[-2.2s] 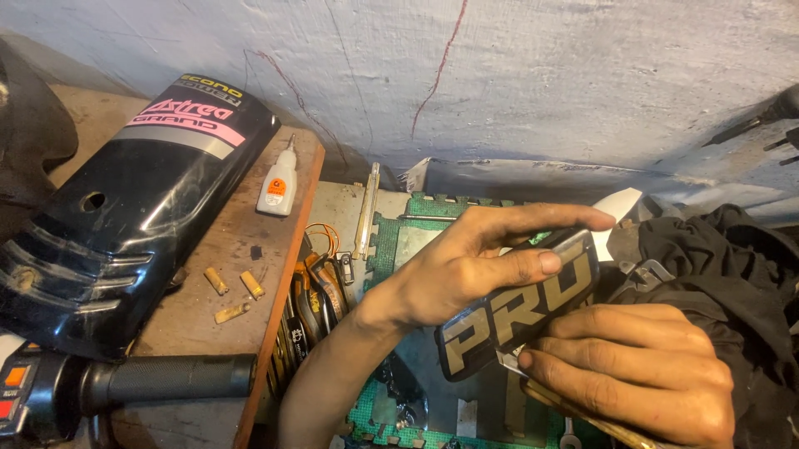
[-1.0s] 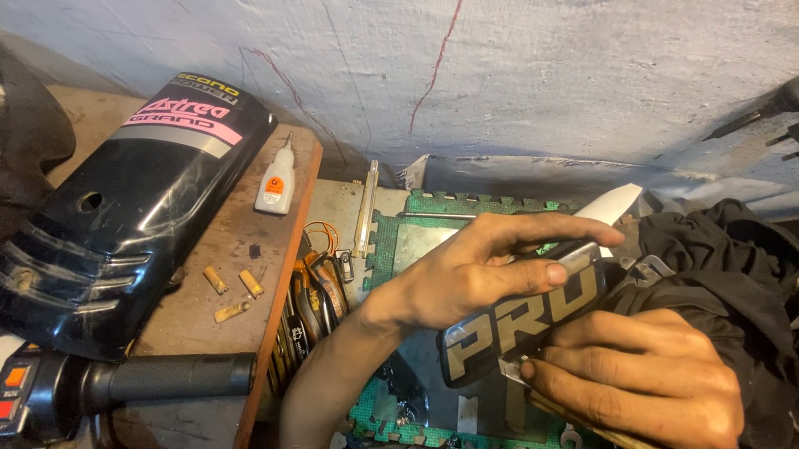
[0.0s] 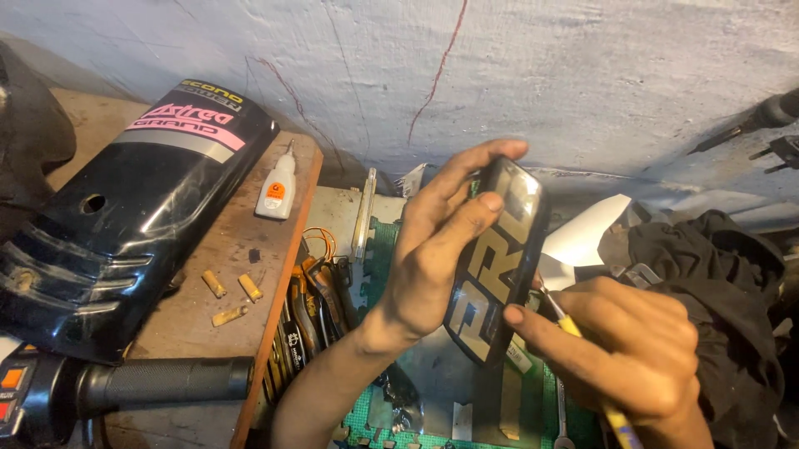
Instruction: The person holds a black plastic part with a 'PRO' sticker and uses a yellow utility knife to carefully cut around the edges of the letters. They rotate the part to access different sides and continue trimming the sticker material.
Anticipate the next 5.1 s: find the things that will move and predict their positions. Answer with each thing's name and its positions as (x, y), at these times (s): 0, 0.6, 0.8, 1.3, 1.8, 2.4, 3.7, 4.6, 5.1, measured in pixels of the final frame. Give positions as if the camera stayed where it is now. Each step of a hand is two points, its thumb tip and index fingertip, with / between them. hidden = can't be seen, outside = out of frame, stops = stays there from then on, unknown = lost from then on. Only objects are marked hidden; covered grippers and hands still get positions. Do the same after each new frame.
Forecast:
black plastic part with PRO sticker: (497, 259) (473, 238) (473, 245) (491, 256) (490, 256) (513, 268) (512, 326) (515, 338) (514, 338)
yellow utility knife: (589, 364) (625, 362) (632, 370) (636, 373) (633, 374) (662, 378) (597, 379) (593, 384) (590, 381)
left hand: (490, 205)/(522, 145) (445, 218)/(444, 156) (459, 223)/(424, 139) (470, 230)/(440, 160) (469, 228)/(439, 152) (481, 227)/(525, 164) (434, 213)/(493, 261) (427, 221)/(498, 277) (432, 215)/(497, 274)
right hand: (524, 326)/(528, 304) (572, 330)/(576, 300) (573, 331)/(569, 315) (569, 321)/(561, 313) (564, 319)/(557, 308) (599, 328)/(586, 309) (544, 334)/(554, 327) (539, 334)/(551, 322) (534, 333)/(543, 319)

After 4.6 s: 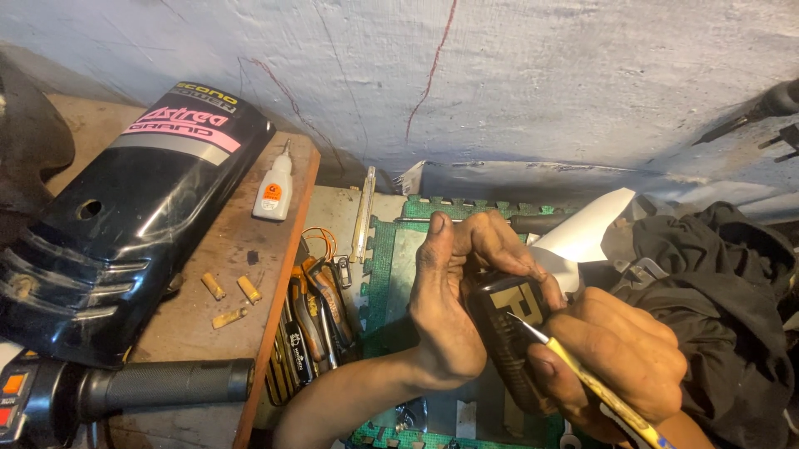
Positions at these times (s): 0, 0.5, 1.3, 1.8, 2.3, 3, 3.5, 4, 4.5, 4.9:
black plastic part with PRO sticker: (516, 339) (515, 339) (512, 335) (512, 336) (506, 330) (501, 325) (500, 329) (504, 321) (515, 299) (655, 300)
yellow utility knife: (595, 385) (592, 382) (590, 381) (592, 382) (588, 382) (575, 384) (575, 387) (555, 388) (654, 355) outside
left hand: (426, 220)/(498, 277) (431, 214)/(497, 274) (428, 218)/(494, 269) (422, 223)/(490, 274) (414, 213)/(488, 267) (407, 211)/(480, 262) (414, 205)/(479, 265) (419, 205)/(481, 266) (441, 258)/(460, 248) (516, 283)/(616, 239)
right hand: (540, 334)/(552, 323) (536, 333)/(544, 319) (536, 333)/(539, 321) (536, 336)/(536, 324) (534, 336)/(536, 327) (529, 335)/(535, 331) (528, 342)/(532, 331) (510, 334)/(531, 325) (605, 309)/(592, 286) (776, 320)/(696, 301)

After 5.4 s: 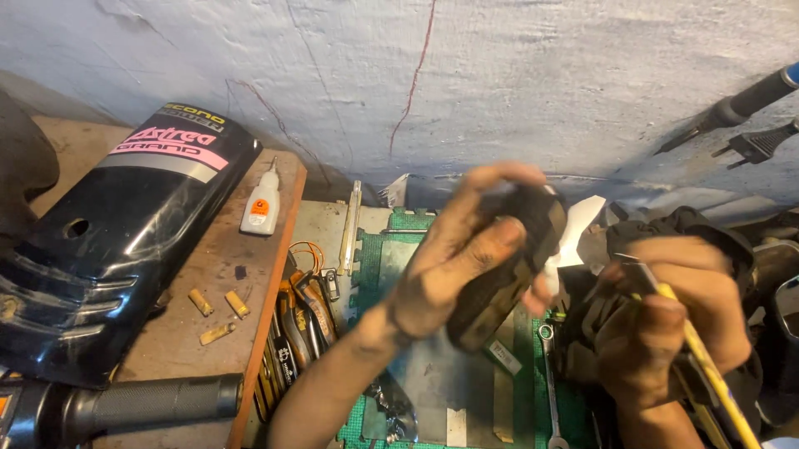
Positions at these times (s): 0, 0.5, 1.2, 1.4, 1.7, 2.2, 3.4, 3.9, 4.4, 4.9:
black plastic part with PRO sticker: (507, 268) (597, 274) (445, 247) (449, 250) (455, 250) stops
yellow utility knife: (697, 349) (745, 329) (612, 366) (610, 368) (605, 360) (606, 367) (607, 365) (611, 368) (618, 359) (615, 367)
left hand: (512, 238)/(545, 187) (585, 317)/(572, 226) (425, 209)/(482, 165) (432, 215)/(474, 185) (438, 217)/(455, 186) (445, 223)/(453, 183) (447, 211)/(474, 197) (453, 217)/(478, 197) (450, 213)/(473, 205) (457, 211)/(469, 203)
right hand: (645, 293)/(619, 270) (727, 265)/(673, 259) (543, 328)/(524, 317) (522, 337)/(508, 324) (523, 337)/(506, 329) (513, 335)/(503, 323) (515, 327)/(505, 322) (510, 333)/(506, 322) (518, 332)/(508, 323) (516, 336)/(503, 325)

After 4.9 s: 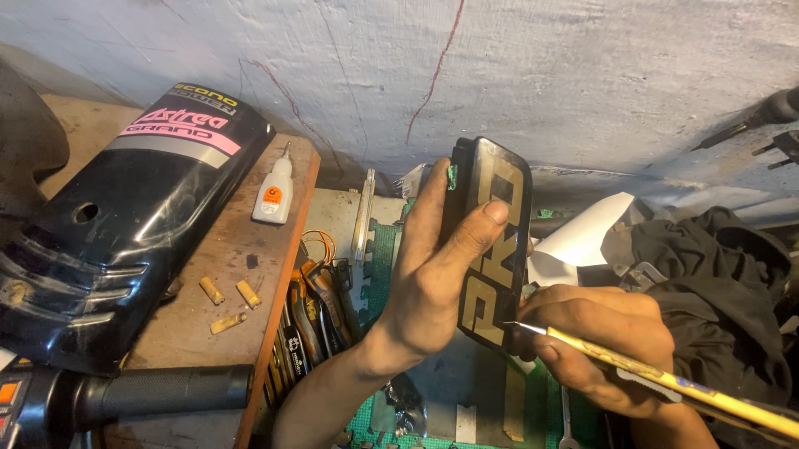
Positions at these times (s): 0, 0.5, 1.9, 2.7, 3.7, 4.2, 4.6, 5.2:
black plastic part with PRO sticker: (491, 247) (488, 249) (477, 247) (451, 250) (458, 242) (459, 238) (456, 240) (450, 233)
yellow utility knife: (657, 379) (656, 384) (661, 386) (649, 384) (652, 387) (654, 387) (659, 387) (714, 379)
left hand: (494, 207)/(504, 198) (482, 207)/(505, 191) (459, 206)/(474, 192) (432, 232)/(437, 194) (430, 219)/(439, 183) (425, 212)/(444, 188) (424, 219)/(434, 183) (416, 213)/(433, 179)
right hand: (548, 341)/(532, 327) (545, 342)/(533, 326) (549, 338)/(540, 334) (560, 328)/(547, 319) (563, 330)/(551, 327) (563, 328)/(552, 329) (573, 329)/(553, 324) (615, 316)/(587, 326)

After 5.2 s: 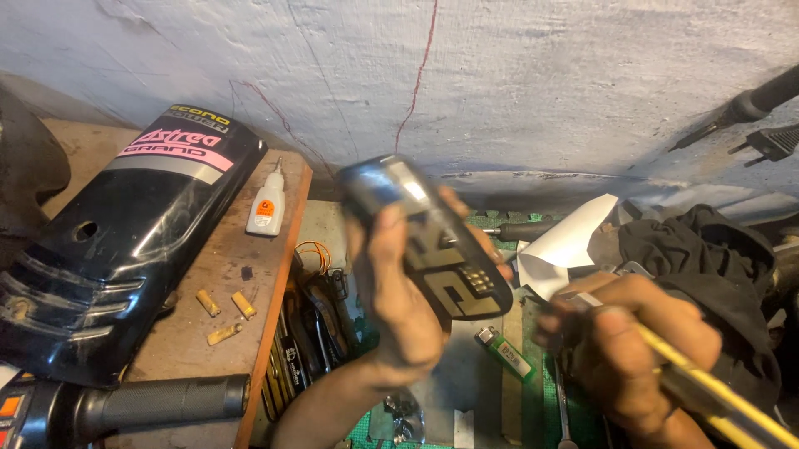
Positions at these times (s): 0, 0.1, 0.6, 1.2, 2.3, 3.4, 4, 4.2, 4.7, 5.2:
black plastic part with PRO sticker: (427, 239) (466, 240) (527, 208) (497, 279) (503, 222) (476, 238) (475, 244) (476, 245) (481, 238) (486, 247)
yellow utility knife: (687, 370) (696, 364) (714, 326) (716, 278) (700, 234) (657, 224) (662, 232) (662, 235) (661, 238) (662, 229)
left hand: (392, 221)/(410, 189) (442, 213)/(469, 180) (527, 237)/(499, 206) (514, 245)/(515, 215) (516, 199)/(527, 166) (498, 233)/(508, 192) (501, 241)/(507, 200) (499, 241)/(507, 202) (506, 227)/(510, 193) (506, 200)/(514, 173)
right hand: (592, 313)/(567, 325) (625, 316)/(600, 317) (663, 279)/(617, 294) (707, 230)/(668, 279) (595, 190)/(639, 184) (573, 221)/(546, 211) (566, 225)/(546, 210) (567, 229)/(546, 204) (565, 225)/(548, 198) (567, 208)/(553, 182)

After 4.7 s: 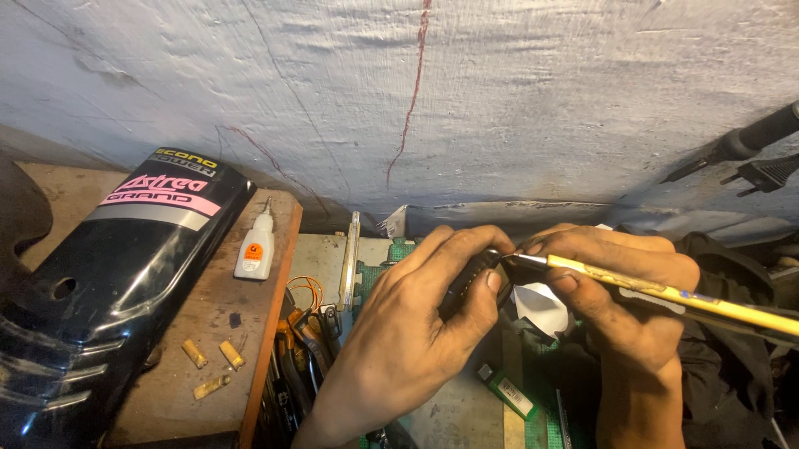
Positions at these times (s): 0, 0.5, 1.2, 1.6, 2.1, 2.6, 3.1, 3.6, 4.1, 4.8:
black plastic part with PRO sticker: (474, 293) (480, 303) (479, 303) (477, 303) (474, 305) (473, 303) (471, 303) (470, 306) (470, 305) (496, 293)
yellow utility knife: (662, 293) (663, 288) (661, 293) (661, 290) (664, 293) (666, 293) (667, 294) (668, 299) (671, 302) (676, 312)
left hand: (500, 284)/(503, 244) (499, 255)/(507, 223) (493, 245)/(511, 223) (490, 242)/(509, 220) (482, 241)/(502, 218) (475, 236)/(494, 212) (470, 235)/(493, 213) (465, 233)/(493, 214) (460, 233)/(489, 212) (470, 258)/(474, 212)
right hand: (562, 277)/(544, 244) (563, 262)/(548, 232) (562, 258)/(550, 232) (558, 253)/(546, 230) (558, 259)/(547, 231) (562, 260)/(546, 229) (560, 264)/(543, 236) (561, 265)/(542, 234) (566, 265)/(547, 234) (586, 271)/(571, 226)

